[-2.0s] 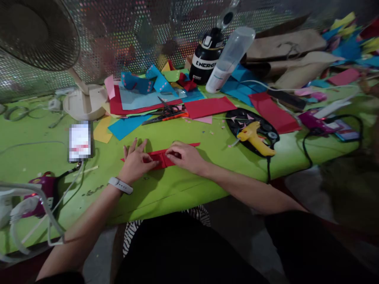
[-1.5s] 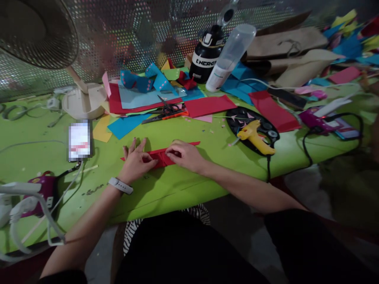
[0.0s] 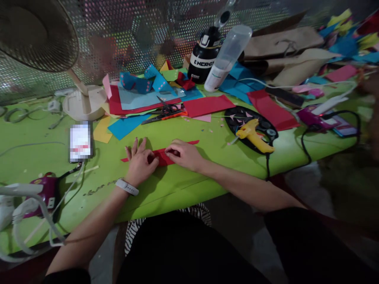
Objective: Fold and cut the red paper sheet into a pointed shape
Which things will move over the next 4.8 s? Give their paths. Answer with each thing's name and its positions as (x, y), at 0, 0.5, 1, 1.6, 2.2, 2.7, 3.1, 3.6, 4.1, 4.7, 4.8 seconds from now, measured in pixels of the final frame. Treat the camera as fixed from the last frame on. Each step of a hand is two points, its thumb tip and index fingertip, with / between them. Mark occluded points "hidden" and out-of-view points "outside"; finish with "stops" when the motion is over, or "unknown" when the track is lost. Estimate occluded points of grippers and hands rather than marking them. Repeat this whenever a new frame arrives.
left hand: (157, 158)/(154, 162) (157, 156)/(154, 161) (157, 156)/(153, 160) (168, 177)/(163, 162) (173, 191)/(164, 162) (171, 192)/(164, 162) (171, 190)/(164, 160) (171, 189)/(164, 161) (172, 194)/(166, 162) (170, 197)/(166, 161) (170, 197)/(166, 161)
right hand: (167, 154)/(166, 154) (168, 153)/(166, 154) (167, 160)/(162, 158) (167, 160)/(161, 159) (169, 156)/(164, 155) (169, 156)/(164, 155) (169, 155)/(164, 155) (169, 155)/(164, 154) (171, 165)/(165, 164) (167, 166)/(171, 168) (167, 166)/(171, 168)

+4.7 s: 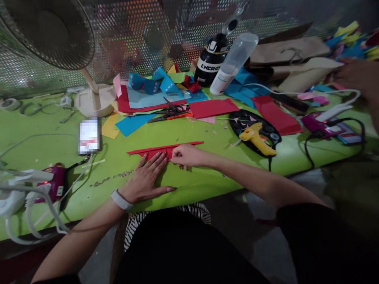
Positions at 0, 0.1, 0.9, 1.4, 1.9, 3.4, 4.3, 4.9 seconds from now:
folded red paper: (166, 151) (166, 152) (165, 151) (165, 153) (163, 154) (161, 156) (170, 154) (172, 160)
left hand: (173, 192)/(170, 157) (173, 192)/(170, 158) (172, 192)/(171, 159) (161, 195)/(160, 161) (162, 195)/(160, 161) (158, 166)/(146, 176) (159, 161)/(163, 153) (169, 163)/(171, 154)
right hand: (171, 162)/(175, 164) (170, 163)/(175, 165) (168, 163)/(174, 163) (167, 164)/(174, 164) (162, 165)/(174, 164) (167, 165)/(176, 165) (184, 157)/(174, 157) (183, 154)/(177, 154)

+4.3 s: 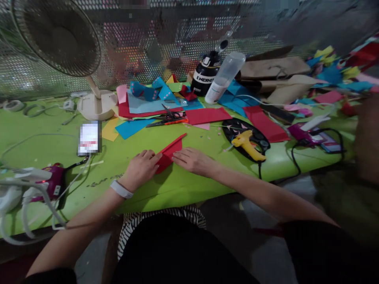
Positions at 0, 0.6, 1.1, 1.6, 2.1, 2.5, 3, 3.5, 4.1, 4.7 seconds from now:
left hand: (156, 164)/(161, 156) (166, 166)/(168, 158) (166, 166)/(170, 159) (167, 166)/(170, 156) (166, 164)/(167, 157) (164, 162)/(168, 156) (168, 165)/(172, 156) (171, 166)/(172, 156) stops
right hand: (180, 160)/(170, 160) (179, 157)/(174, 157) (174, 154)/(176, 155) (175, 152)/(177, 153) (176, 151)/(177, 154) (176, 152)/(177, 153) (176, 151)/(177, 153) (177, 151)/(177, 151) (174, 157)/(171, 148) (178, 161)/(177, 148)

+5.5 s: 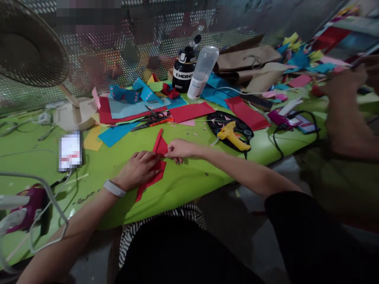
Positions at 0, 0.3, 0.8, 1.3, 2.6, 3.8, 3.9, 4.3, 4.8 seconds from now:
left hand: (159, 170)/(162, 158) (160, 154)/(156, 159) (163, 156)/(157, 158) (163, 155)/(156, 161) (112, 158)/(106, 154) (89, 160)/(66, 149) (86, 159)/(63, 149) (84, 158)/(73, 147) (83, 158)/(72, 147)

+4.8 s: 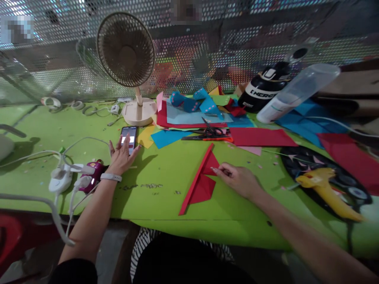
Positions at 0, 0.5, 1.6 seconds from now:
left hand: (138, 147)/(131, 134) (171, 165)/(167, 142) (204, 180)/(208, 170)
right hand: (213, 169)/(219, 176) (213, 168)/(219, 175) (216, 182)/(219, 177)

